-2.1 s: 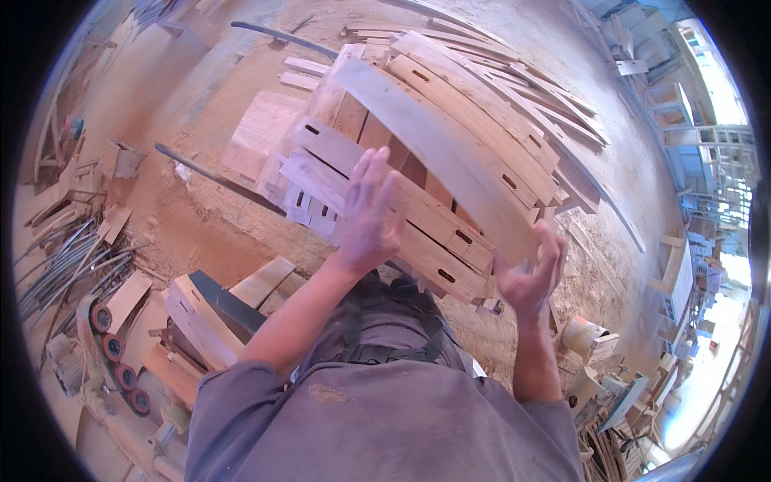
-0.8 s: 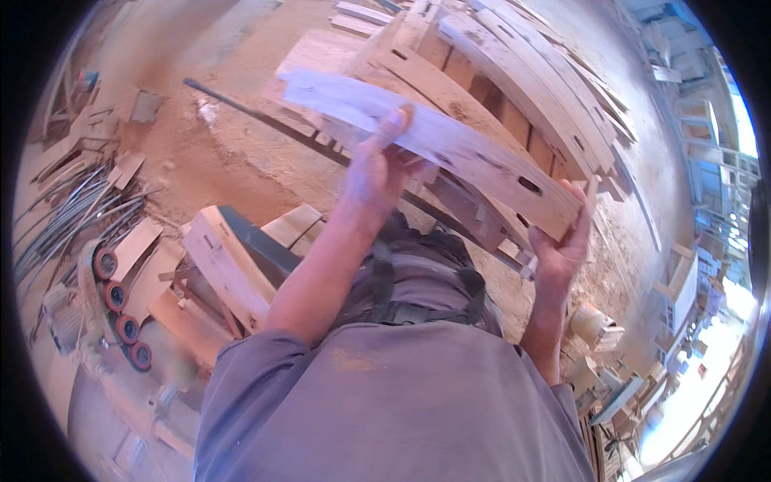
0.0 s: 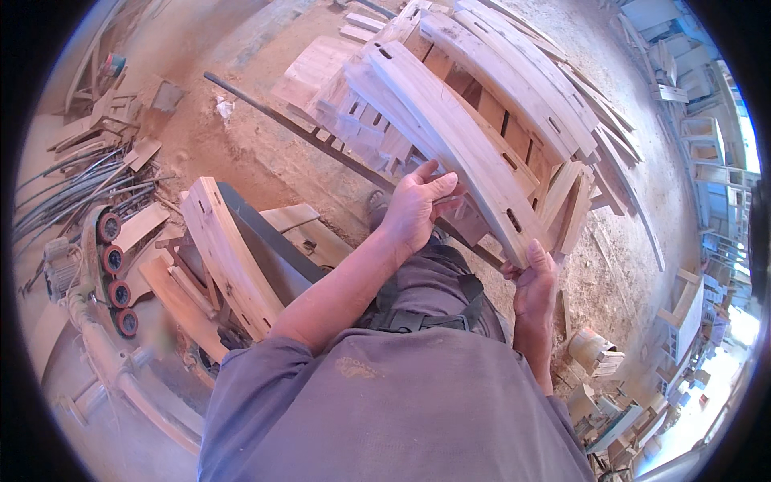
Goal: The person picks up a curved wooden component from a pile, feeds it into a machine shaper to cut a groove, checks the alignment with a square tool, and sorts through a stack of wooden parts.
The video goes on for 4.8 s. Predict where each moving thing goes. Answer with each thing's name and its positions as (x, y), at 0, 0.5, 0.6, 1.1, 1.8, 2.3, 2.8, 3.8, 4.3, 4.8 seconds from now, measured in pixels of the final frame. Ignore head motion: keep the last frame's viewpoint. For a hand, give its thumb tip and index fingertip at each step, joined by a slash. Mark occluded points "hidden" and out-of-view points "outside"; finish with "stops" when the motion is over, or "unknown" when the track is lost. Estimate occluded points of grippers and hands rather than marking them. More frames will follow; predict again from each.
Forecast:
curved slotted wooden rail with dark knots: (455, 142) (468, 172) (475, 173) (497, 201) (582, 207) (593, 201) hidden hidden hidden hidden
pair of curved slotted wooden rails: (482, 142) (482, 142) (482, 142) (482, 142) (482, 142) (482, 142) (426, 110) (490, 138) (505, 145) (505, 145)
curved wooden rail with rough grain: (376, 52) (376, 52) (376, 52) (376, 52) (376, 52) (376, 52) (376, 52) (376, 52) (376, 52) (392, 60)
left hand: (451, 175)/(446, 162) (473, 194)/(485, 186) (487, 205)/(494, 193) (511, 262)/(508, 232) (460, 161)/(400, 134) (434, 138)/(431, 138) (456, 159)/(458, 161) (524, 220)/(525, 206) (475, 177)/(474, 171) (358, 117)/(348, 121)
right hand: (536, 241)/(521, 241) (537, 268)/(510, 258) (541, 269)/(511, 259) (531, 314)/(524, 271) (546, 250)/(567, 251) (529, 210)/(554, 187) (485, 183)/(489, 156) (556, 228)/(549, 181) (543, 227)/(571, 182) (462, 194)/(464, 158)

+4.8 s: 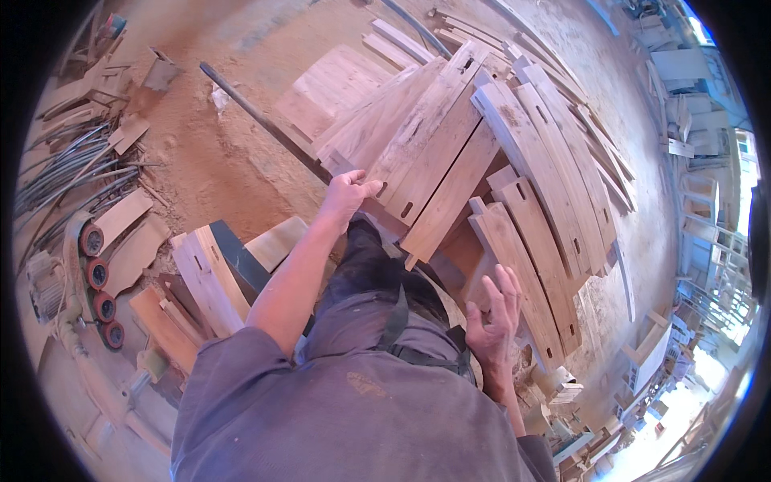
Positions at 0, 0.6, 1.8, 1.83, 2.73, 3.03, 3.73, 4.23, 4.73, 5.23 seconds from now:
curved wooden rail with rough grain: (428, 118) (401, 114) stops
curved slotted wooden rail: (440, 154) (440, 154) (430, 142) (426, 144) (413, 206) (366, 273) (209, 307) (207, 300) (211, 312) (211, 312)
pale curved slotted wooden rail: (536, 175) (536, 175) (536, 175) (536, 175) (536, 175) (536, 175) (536, 175) (536, 175) (523, 163) (531, 174)
left hand: (378, 181)/(362, 172) (365, 197)/(343, 155) (397, 224)/(388, 179) (396, 229)/(386, 183) (400, 315)/(382, 287) (356, 360)/(338, 339) (243, 358)/(222, 341) (227, 345)/(201, 328) (402, 267)/(396, 235) (502, 160)/(481, 142)
right hand: (476, 306)/(487, 278) (459, 286)/(467, 255) (443, 252)/(452, 220) (441, 253)/(449, 221) (429, 209)/(413, 206) (387, 265)/(375, 250) (370, 284)/(369, 261) (481, 267)/(484, 251) (557, 233)/(570, 210) (573, 248)/(590, 197)

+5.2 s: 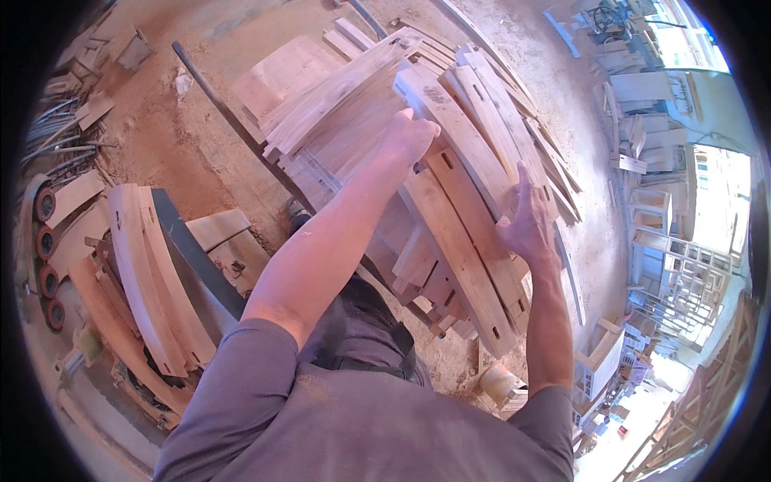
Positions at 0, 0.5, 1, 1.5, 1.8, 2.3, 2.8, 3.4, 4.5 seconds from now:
pale curved slotted wooden rail: (464, 142) (464, 140) (188, 214) (149, 270) (152, 276) (147, 286) (141, 292) stops
thick curved slotted wooden rail: (496, 133) (496, 133) (496, 133) (496, 133) (496, 133) (486, 150) (473, 162) (477, 185) (379, 183)
left hand: (434, 127)/(416, 116) (473, 171)/(457, 162) (222, 247)/(194, 232) (183, 314)/(146, 305) (180, 316)/(140, 313) (167, 310)/(130, 306) (188, 259)/(155, 231) (325, 235)/(308, 199) (368, 215)/(402, 214)
right hand: (512, 216)/(525, 162) (481, 233)/(490, 169) (370, 288)/(362, 235) (342, 305)/(328, 268) (425, 270)/(439, 238) (529, 234)/(542, 231) (516, 250)/(537, 233) (519, 277)/(524, 269) (391, 287)/(379, 258)

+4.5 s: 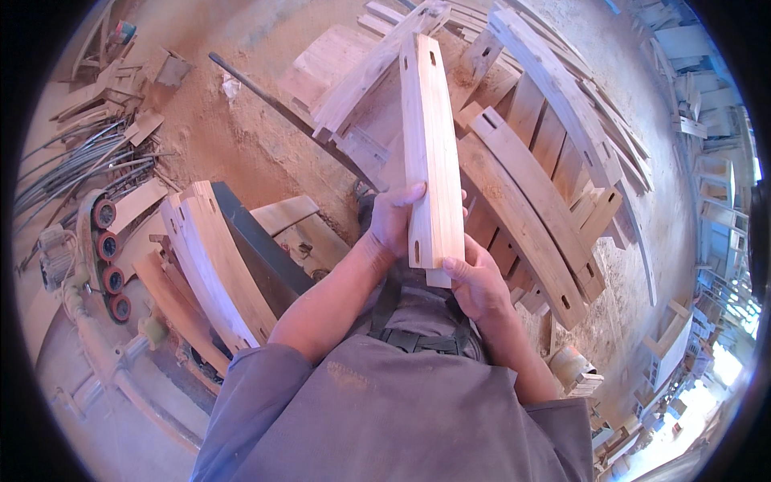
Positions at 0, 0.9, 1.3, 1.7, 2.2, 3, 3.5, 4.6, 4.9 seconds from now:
thick curved slotted wooden rail: (431, 154) (403, 142) (369, 138) (264, 171) (227, 208) (208, 245) (223, 266) (158, 330) (183, 304)
pale curved slotted wooden rail: (560, 94) (559, 85) (549, 90) (550, 125) (564, 135) (568, 144) (596, 128) (226, 283) (211, 285)
left hand: (418, 186)/(457, 184) (407, 213)/(401, 190) (380, 203)/(371, 176) (293, 228)/(283, 208) (245, 260)/(238, 236) (226, 286)/(225, 264) (241, 318)/(235, 283) (218, 374)/(185, 378) (212, 395)/(195, 342)
right hand: (446, 260)/(437, 231) (586, 179)/(607, 158) (579, 164)/(593, 146) (587, 197)/(599, 189) (608, 223)/(604, 199) (604, 213)/(600, 197) (606, 160)/(618, 135) (219, 248)/(196, 271) (210, 308)/(182, 283)

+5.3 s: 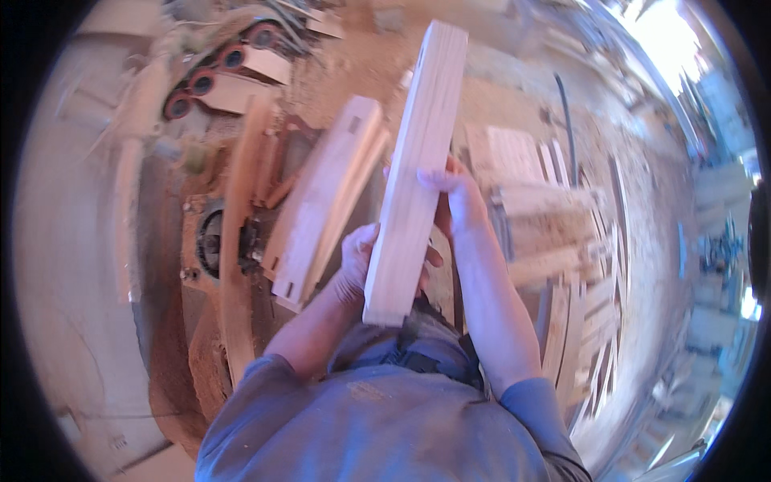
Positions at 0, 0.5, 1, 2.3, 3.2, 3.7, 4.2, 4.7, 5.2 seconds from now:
pair of curved slotted wooden rails: (564, 337) (564, 337) (564, 337) (564, 337) (564, 337) (564, 337) (567, 370) (556, 372) (562, 427)
thick curved slotted wooden rail: (416, 175) (494, 240) (521, 257) (529, 280) (525, 336) (528, 366) (527, 366) (526, 370) (543, 399)
left hand: (369, 221)/(428, 225) (451, 248)/(478, 271) (460, 268)/(477, 285) (527, 277)/(534, 266) (512, 328)/(522, 322) (514, 369)/(517, 371) (524, 354)/(515, 361) (521, 365)/(513, 372) (527, 431)/(523, 415)
right hand: (424, 175)/(409, 148) (530, 224)/(528, 200) (545, 258)/(547, 236) (527, 304)/(543, 284) (486, 412)/(514, 411) (491, 442)/(512, 445) (558, 372)/(571, 372) (559, 360)/(560, 370) (542, 438)/(533, 443)

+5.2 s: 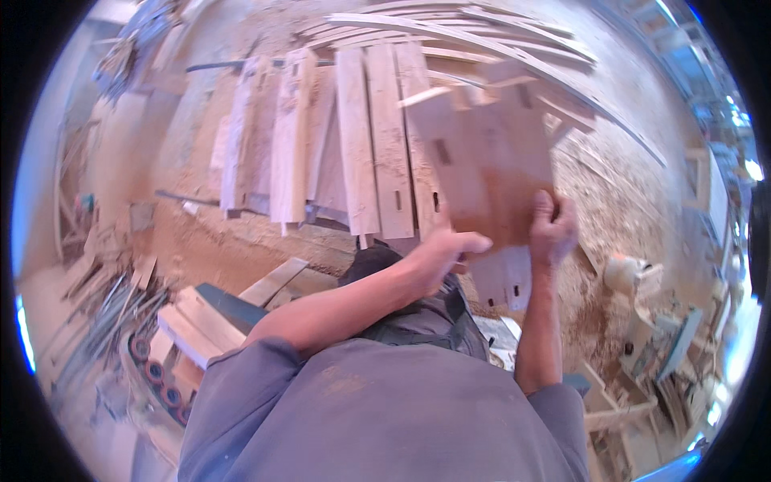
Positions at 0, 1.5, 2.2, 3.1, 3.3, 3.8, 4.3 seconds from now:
thick curved slotted wooden rail: (455, 193) (469, 176) stops
curved slotted wooden rail: (355, 139) (347, 148) (341, 152) stops
sawdust-covered curved slotted wooden rail: (388, 139) (388, 139) (388, 139) (388, 146) (376, 149) (369, 151) (377, 148)
left hand: (484, 242)/(478, 220) (352, 227)/(367, 221) (333, 233)/(358, 226) (396, 219)/(410, 217) (383, 222)/(406, 222) (376, 227)/(399, 225) (374, 226)/(399, 237)
right hand: (539, 191)/(546, 201) (528, 174)/(531, 173) (536, 206)/(550, 194) (457, 260)/(466, 240) (450, 264)/(457, 245) (384, 238)/(415, 196) (390, 211)/(429, 170)

